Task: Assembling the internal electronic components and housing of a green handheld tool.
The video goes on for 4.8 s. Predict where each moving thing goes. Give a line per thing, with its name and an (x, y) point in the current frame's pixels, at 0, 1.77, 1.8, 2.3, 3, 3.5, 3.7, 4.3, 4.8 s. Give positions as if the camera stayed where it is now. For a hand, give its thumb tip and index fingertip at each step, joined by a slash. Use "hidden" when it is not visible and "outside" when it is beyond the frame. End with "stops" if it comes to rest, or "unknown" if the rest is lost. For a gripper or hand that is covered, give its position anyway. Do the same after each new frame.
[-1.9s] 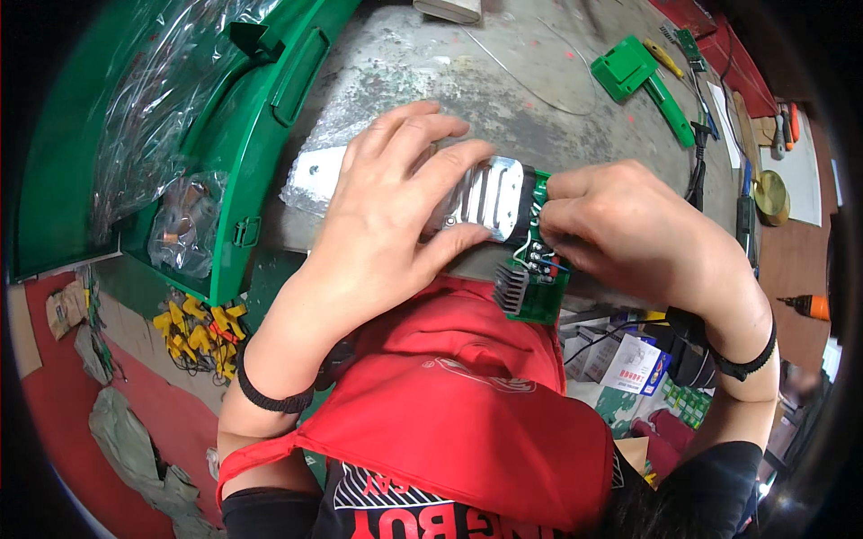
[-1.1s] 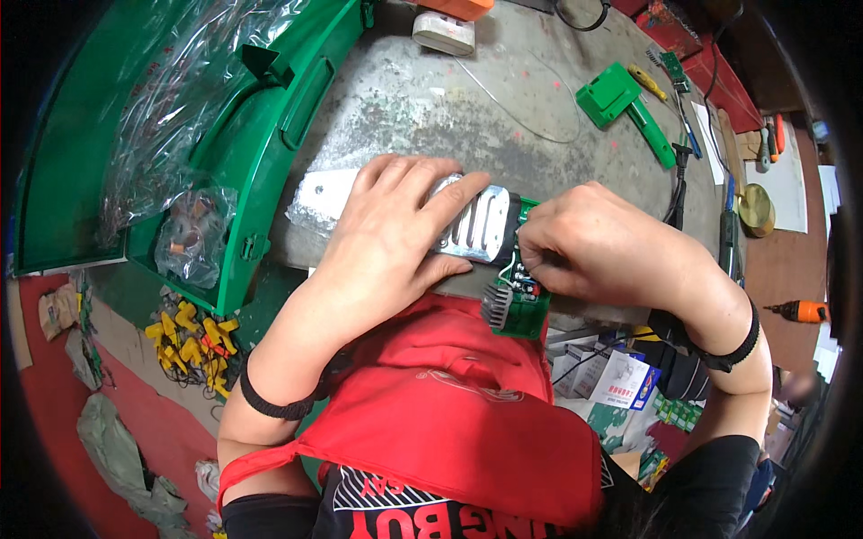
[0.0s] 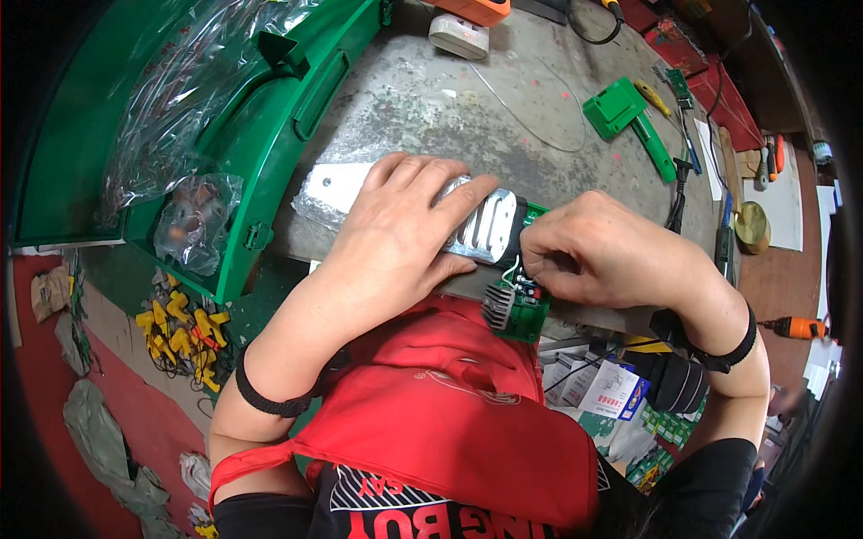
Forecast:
green welding tool with silver heating plate: (494, 226) (523, 267) (521, 267) (522, 264) (508, 243) (535, 264) (530, 268) (521, 271) (527, 277)
dark green electric screwdriver: (725, 249) (725, 249) (725, 249) (725, 249) (725, 249) (732, 261) (752, 308) (702, 318) (692, 312)
right hand: (551, 275)/(561, 264) (493, 344)/(519, 312) (491, 346)/(519, 313) (497, 341)/(518, 312) (553, 332)/(568, 298) (716, 276)/(731, 268) (773, 299)/(764, 243) (752, 394)/(732, 238) (753, 391)/(723, 245)

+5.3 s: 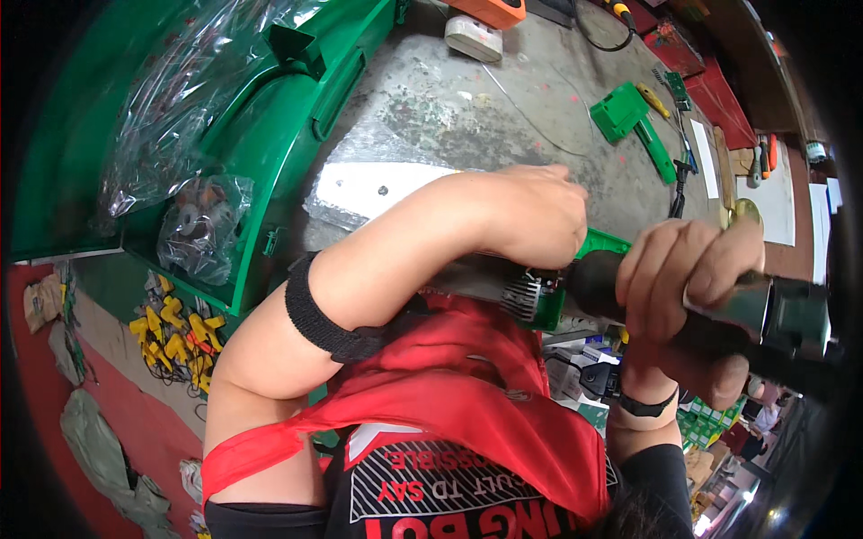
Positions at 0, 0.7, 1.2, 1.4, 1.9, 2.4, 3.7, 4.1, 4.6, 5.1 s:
green welding tool with silver heating plate: (539, 276) (509, 223) (503, 220) (502, 224) (494, 221) (495, 221) (503, 216) (507, 222) (503, 223) (502, 228)
dark green electric screwdriver: (701, 313) (732, 253) (717, 272) stops
black power cord with plug: (678, 199) (678, 199) (678, 199) (678, 199) (678, 199) (678, 199) (681, 246) (682, 243) (677, 223) (677, 223)
left hand: (555, 245)/(551, 249) (496, 307)/(498, 268) (503, 315)/(527, 262) (503, 319)/(518, 271) (506, 312)/(517, 268) (502, 313)/(526, 260) (512, 288)/(537, 240) (531, 301)/(588, 262) (546, 305)/(583, 264) (552, 304)/(586, 263)
right hand: (733, 389)/(711, 256) (719, 270)/(733, 260) (555, 235)/(556, 214) (531, 232)/(538, 216) (523, 221)/(534, 208) (526, 226)/(537, 207) (641, 306)/(649, 289) (615, 301)/(623, 285) (639, 238)/(651, 208) (640, 147)/(651, 125)

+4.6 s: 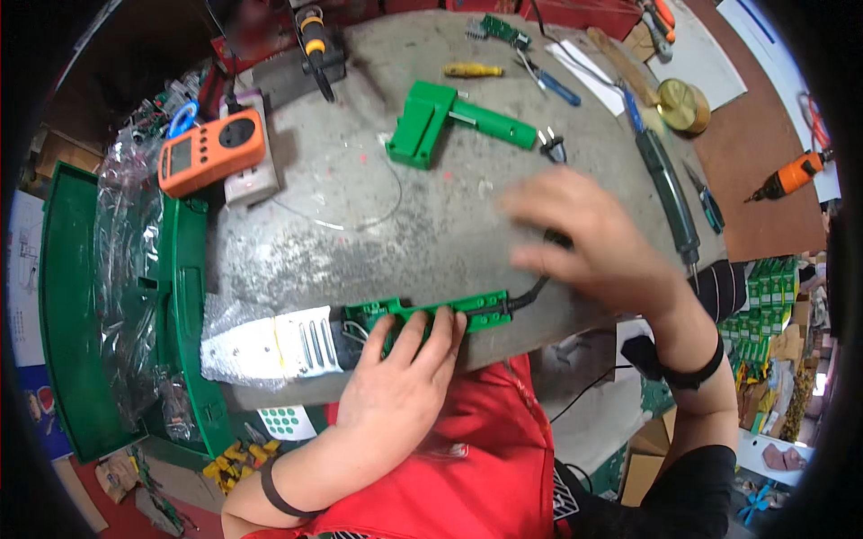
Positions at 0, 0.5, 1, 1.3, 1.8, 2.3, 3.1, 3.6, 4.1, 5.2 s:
green welding tool with silver heating plate: (337, 337) (338, 342) (348, 331) (354, 332) (323, 346) (322, 343) (322, 334) (337, 325) (339, 319) (367, 316)
green plastic housing cover: (445, 117) (459, 126) (588, 298) (545, 306) (402, 345) (367, 364) (391, 346) (417, 309) (399, 318) (422, 318)
left hand: (434, 375)/(456, 318) (438, 373)/(456, 318) (449, 368)/(464, 312) (452, 370)/(463, 320) (384, 423)/(364, 379) (388, 411)/(373, 370) (400, 301)/(383, 255) (402, 297)/(392, 266) (372, 291)/(373, 269) (390, 300)/(398, 275)
right hand: (519, 247)/(514, 205) (483, 135)/(484, 99) (531, 299)/(527, 210) (507, 297)/(504, 220) (461, 331)/(415, 279) (430, 373)/(393, 349) (468, 328)/(447, 285) (417, 403)/(429, 349) (417, 402)/(427, 342) (499, 300)/(507, 275)

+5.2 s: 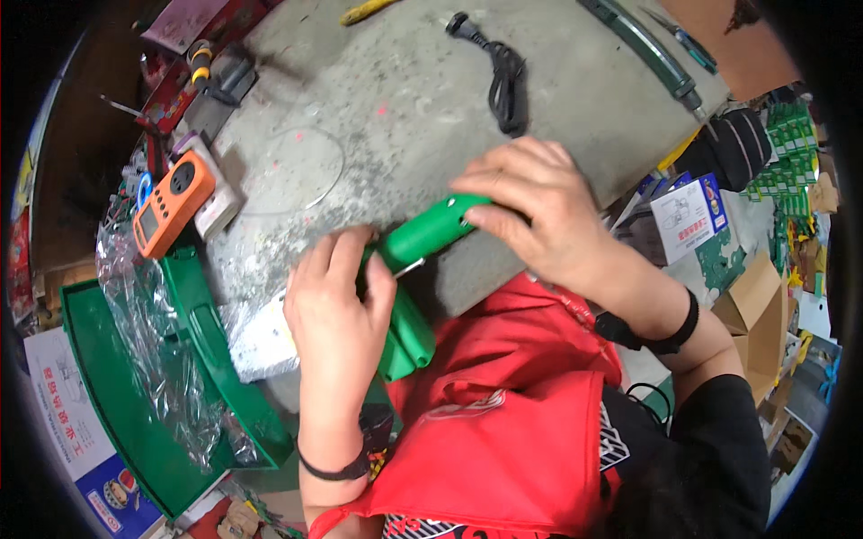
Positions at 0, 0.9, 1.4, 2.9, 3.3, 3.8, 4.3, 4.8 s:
green welding tool with silver heating plate: (344, 290) (355, 282) (358, 280) (349, 303) (345, 304) (350, 300) (359, 288) (372, 287)
green plastic housing cover: (398, 269) (393, 249) (395, 249) (363, 273) (431, 237) (433, 235) (398, 260) (413, 256)
dark green electric screwdriver: (645, 47) (645, 47) (609, 44) (455, 148) (527, 167) (477, 189) (193, 298) (293, 202)
left hand: (365, 265)/(361, 238) (382, 269)/(343, 251) (360, 289)/(355, 242) (451, 259)/(428, 245) (441, 260)/(423, 243) (448, 265)/(421, 239) (447, 346)/(438, 313) (457, 353)/(447, 320)
right hand: (469, 221)/(465, 191) (480, 181)/(480, 142) (610, 77)/(613, 36) (481, 159)/(377, 90) (724, 276)/(485, 67) (486, 253)/(396, 74) (144, 340)/(197, 229) unknown

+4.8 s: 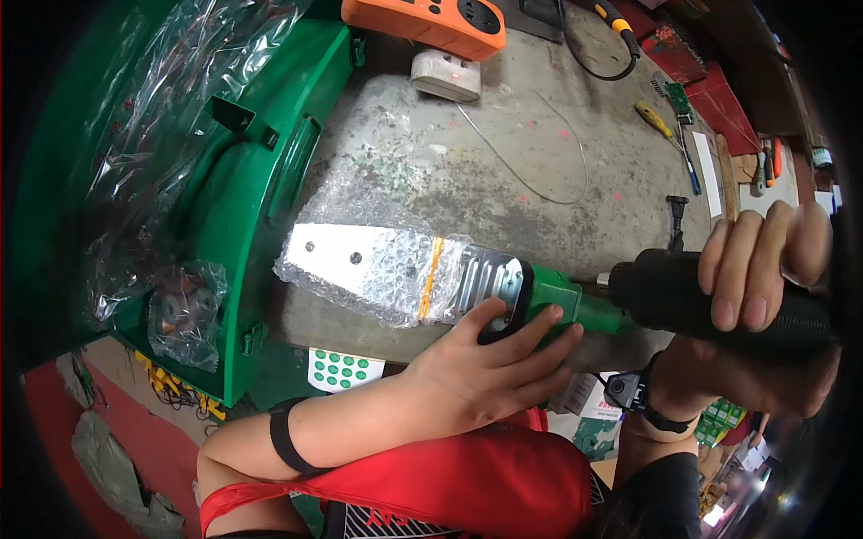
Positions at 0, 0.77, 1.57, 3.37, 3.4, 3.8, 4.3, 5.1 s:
green welding tool with silver heating plate: (492, 287) (493, 263) (499, 243) (486, 308) (486, 307) (482, 313) (487, 317) (476, 307)
green plastic housing cover: (560, 303) (564, 275) (570, 274) (536, 320) (536, 318) (531, 325) (538, 325) (526, 318)
dark green electric screwdriver: (715, 299) (723, 243) (625, 458) (671, 278) (670, 277) (670, 283) (667, 283) (670, 322)
left hand: (520, 393)/(552, 369) (534, 349)/(570, 332) (528, 346)/(571, 329) (479, 346)/(488, 267) (478, 347)/(487, 268) (484, 357)/(481, 279) (494, 358)/(486, 283) (482, 351)/(478, 271)

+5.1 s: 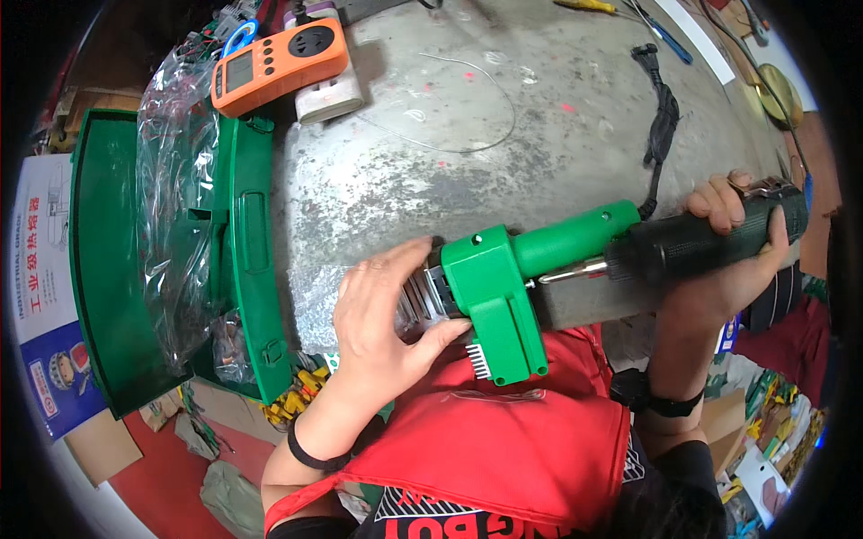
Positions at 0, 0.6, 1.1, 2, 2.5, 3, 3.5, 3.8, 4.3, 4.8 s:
green welding tool with silver heating plate: (440, 283) (451, 288) (464, 281) (433, 296) (292, 279) (358, 264) (372, 265) (368, 273) (353, 267) (352, 265)
green plastic housing cover: (502, 280) (511, 285) (513, 275) (479, 280) (268, 231) hidden hidden hidden hidden hidden
dark green electric screwdriver: (704, 237) (695, 248) (705, 226) (769, 172) (769, 172) (769, 172) hidden hidden hidden hidden
black power cord with plug: (662, 124) (662, 124) (662, 124) (586, 128) outside (448, 3) outside outside (457, 2) (467, 9)
left hand: (467, 324)/(425, 250) (475, 326)/(434, 255) (485, 315)/(440, 244) (411, 329)/(388, 290) (279, 312)/(278, 291) (397, 327)/(319, 272) (395, 326)/(326, 268) (389, 327)/(322, 270) (386, 323)/(304, 272) (395, 305)/(337, 245)
right hand: (778, 211)/(744, 178) (773, 230)/(742, 202) (761, 198)/(736, 179) (583, 66)/(604, 64) unknown

